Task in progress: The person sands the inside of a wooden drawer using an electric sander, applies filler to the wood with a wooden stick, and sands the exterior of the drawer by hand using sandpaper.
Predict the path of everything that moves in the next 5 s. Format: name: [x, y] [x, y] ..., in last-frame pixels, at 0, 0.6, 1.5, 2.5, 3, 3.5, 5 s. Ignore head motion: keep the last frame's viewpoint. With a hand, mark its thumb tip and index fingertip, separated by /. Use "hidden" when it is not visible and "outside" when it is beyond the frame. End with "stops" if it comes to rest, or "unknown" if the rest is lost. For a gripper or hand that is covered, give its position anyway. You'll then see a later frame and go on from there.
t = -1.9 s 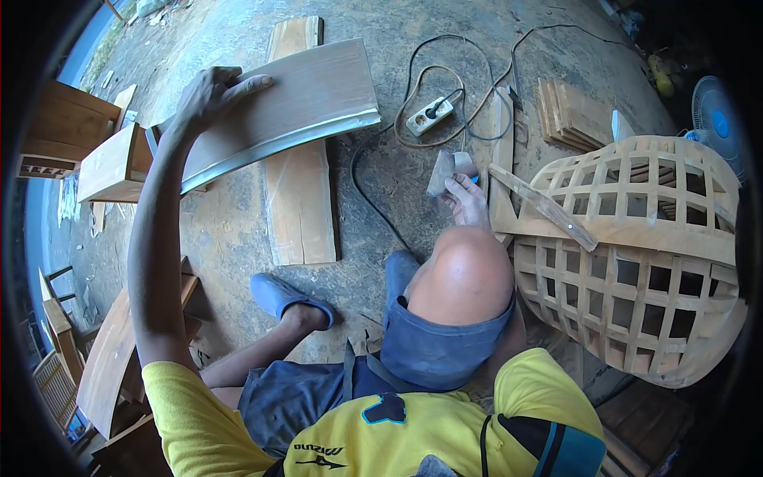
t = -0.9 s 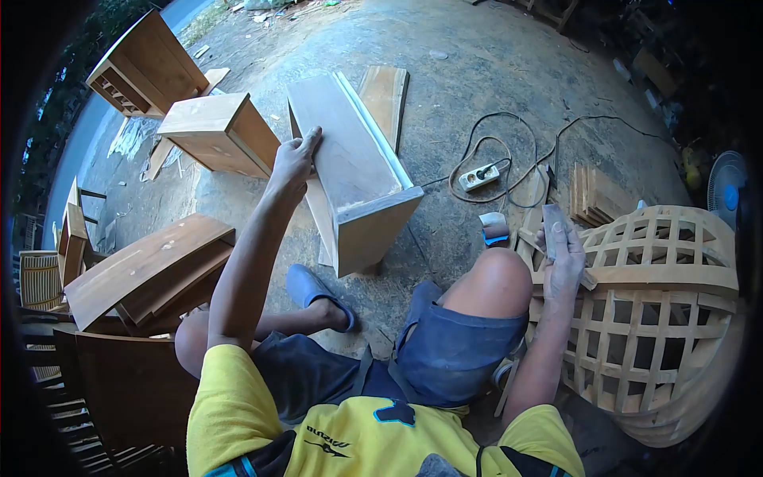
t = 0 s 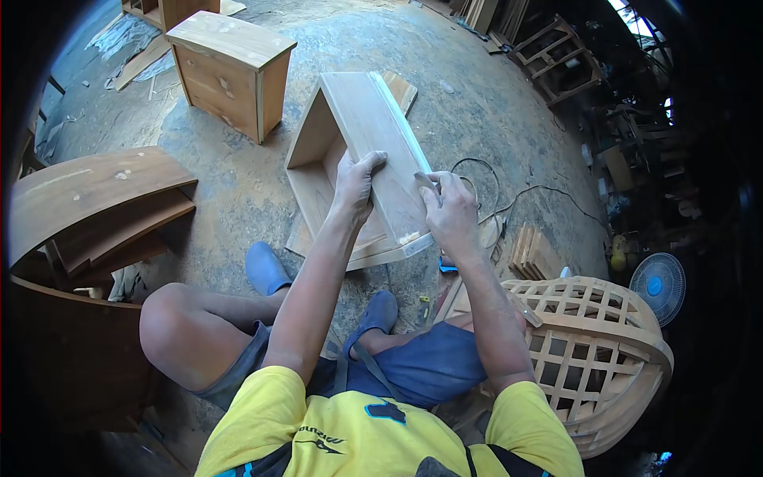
pale wooden drawer: [364, 161] [353, 158] [358, 158] [353, 156] [371, 161] [379, 170] [369, 182]
folded sandpaper piece: [426, 181] [363, 74] [404, 140] [352, 70] [375, 91] [434, 181] [350, 220]
left hand: [384, 152]/[378, 141] [381, 155]/[375, 141] [387, 156]/[380, 142] [381, 156]/[375, 143] [390, 156]/[383, 144] [390, 153]/[382, 142] [352, 152]/[359, 158]
right hand: [423, 190]/[426, 181] [370, 81]/[373, 80] [407, 141]/[403, 138] [363, 77]/[363, 75] [386, 103]/[381, 99] [443, 196]/[439, 185] [355, 226]/[359, 218]

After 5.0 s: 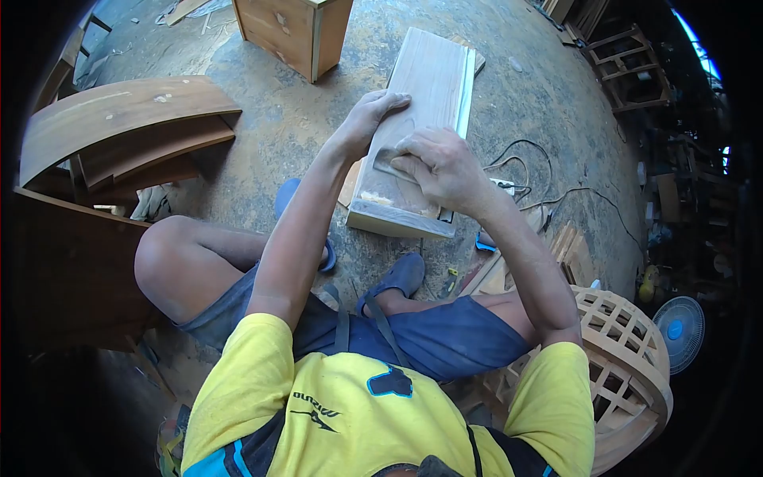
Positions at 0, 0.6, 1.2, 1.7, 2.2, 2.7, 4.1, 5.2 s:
pale wooden drawer: [420, 129] [416, 146] [446, 120] [406, 118] [417, 118] [424, 99] [435, 96] [441, 96]
folded sandpaper piece: [391, 162] [435, 132] [553, 165] [566, 170] [521, 181] [406, 133] [389, 127] [359, 103]
left hand: [406, 94]/[413, 103] [409, 111]/[414, 119] [444, 94]/[433, 106] [419, 85]/[376, 72] [373, 91]/[363, 95] [322, 93]/[367, 110] [339, 99]/[375, 117] [333, 103]/[372, 120]
right hand: [396, 169]/[401, 162] [431, 125]/[438, 124] [561, 157]/[555, 153] [561, 162]/[556, 147] [519, 176]/[513, 165] [415, 131]/[415, 126] [396, 126]/[399, 121] [375, 114]/[377, 109]

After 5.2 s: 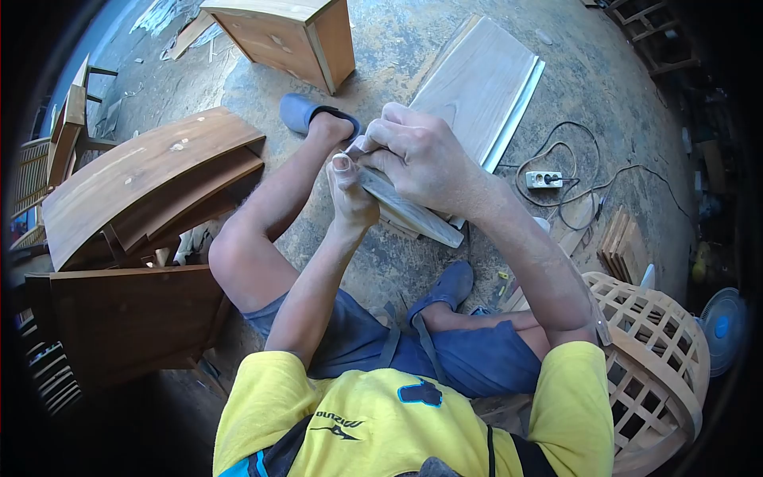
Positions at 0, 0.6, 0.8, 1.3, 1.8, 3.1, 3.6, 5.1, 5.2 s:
pale wooden drawer: [459, 117] [448, 115] [446, 122] [442, 121] [434, 117] [438, 132] [437, 189] [429, 209] [440, 214]
folded sandpaper piece: [361, 150] [397, 148] [399, 123] [384, 133] [378, 149] [548, 96] [574, 178] [389, 255] [380, 263]
left hand: [332, 157]/[388, 152] [327, 156]/[385, 146] [320, 155]/[382, 146] [319, 158]/[375, 142] [311, 155]/[375, 144] [312, 130]/[362, 139] [313, 114]/[352, 144] [319, 140]/[359, 165] [319, 140]/[361, 168]
right hand: [383, 160]/[384, 153] [394, 151]/[404, 149] [394, 133]/[403, 128] [383, 149]/[389, 141] [387, 155]/[391, 148] [555, 77]/[547, 73] [577, 159]/[568, 156] [409, 252]/[399, 251] [409, 256]/[397, 256]

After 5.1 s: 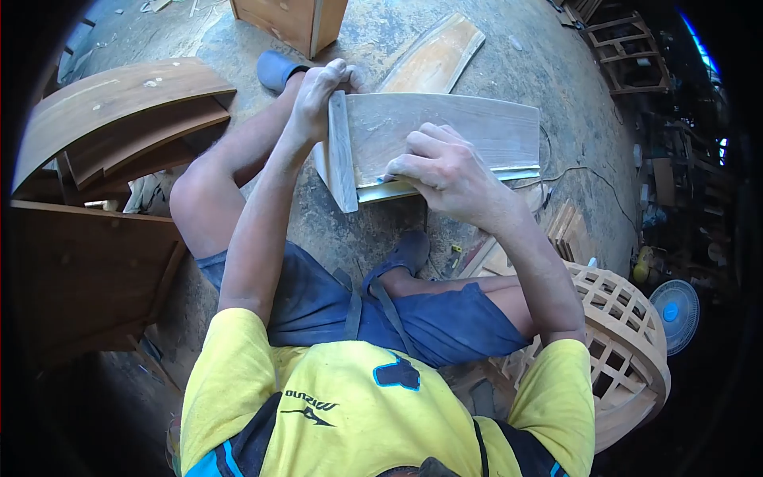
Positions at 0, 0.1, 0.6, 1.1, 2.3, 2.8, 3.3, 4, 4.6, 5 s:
pale wooden drawer: [427, 143] [435, 150] [438, 150] [438, 147] [418, 129] [420, 132] [418, 123] [426, 128] stops
folded sandpaper piece: [389, 179] [379, 186] [425, 178] [535, 147] [384, 135] [371, 166] [375, 150] [363, 156] [368, 163] [368, 168]
left hand: [340, 62]/[362, 99] [339, 63]/[363, 102] [332, 63]/[357, 98] [332, 59]/[355, 95] [336, 53]/[360, 88] [336, 54]/[361, 90] [331, 49]/[359, 84] [333, 58]/[355, 86] [330, 59]/[353, 89] [331, 58]/[356, 92]
right hand: [409, 178]/[401, 174] [408, 182]/[398, 178] [451, 178]/[445, 173] [547, 156]/[548, 151] [384, 138]/[393, 134] [379, 154]/[385, 144] [392, 166]/[385, 148] [372, 155]/[381, 148] [370, 150]/[377, 145] [377, 159]/[382, 149]

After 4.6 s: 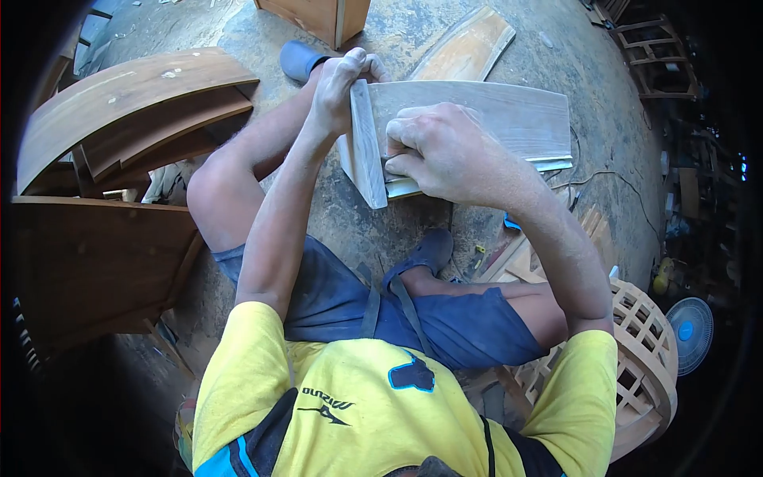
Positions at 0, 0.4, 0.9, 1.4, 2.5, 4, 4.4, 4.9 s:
folded sandpaper piece: [391, 165] [392, 171] [391, 162] [388, 154] [385, 170] [387, 164] [378, 93] [385, 149]
right hand: [394, 151]/[402, 146] [401, 162]/[407, 150] [414, 160]/[406, 156] [399, 155]/[406, 145] [405, 169]/[392, 162] [401, 163]/[395, 152] [401, 111]/[397, 102] [401, 150]/[396, 141]

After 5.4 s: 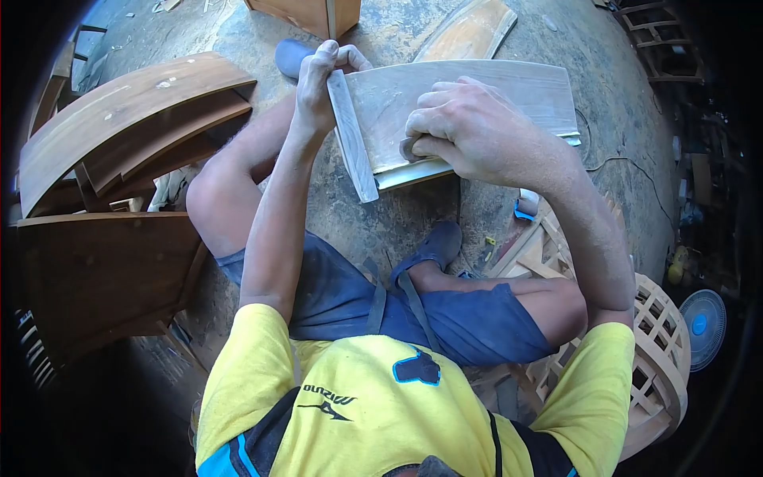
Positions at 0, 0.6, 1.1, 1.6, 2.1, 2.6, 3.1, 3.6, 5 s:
folded sandpaper piece: [409, 150] [371, 164] [421, 153] [400, 168] [564, 121] [389, 130] [370, 108] [503, 69] [587, 123]
left hand: [327, 44]/[364, 78] [321, 44]/[365, 76] [318, 47]/[361, 76] [322, 51]/[365, 84] [323, 50]/[364, 82] [331, 61]/[361, 87] [326, 56]/[367, 87] [322, 55]/[365, 87] [317, 55]/[359, 87]
right hand: [411, 149]/[413, 143] [391, 166]/[386, 155] [432, 153]/[432, 143] [424, 164]/[415, 157] [573, 124]/[573, 118] [395, 149]/[401, 139] [376, 110]/[389, 106] [504, 77]/[515, 62] [591, 137]/[589, 124]

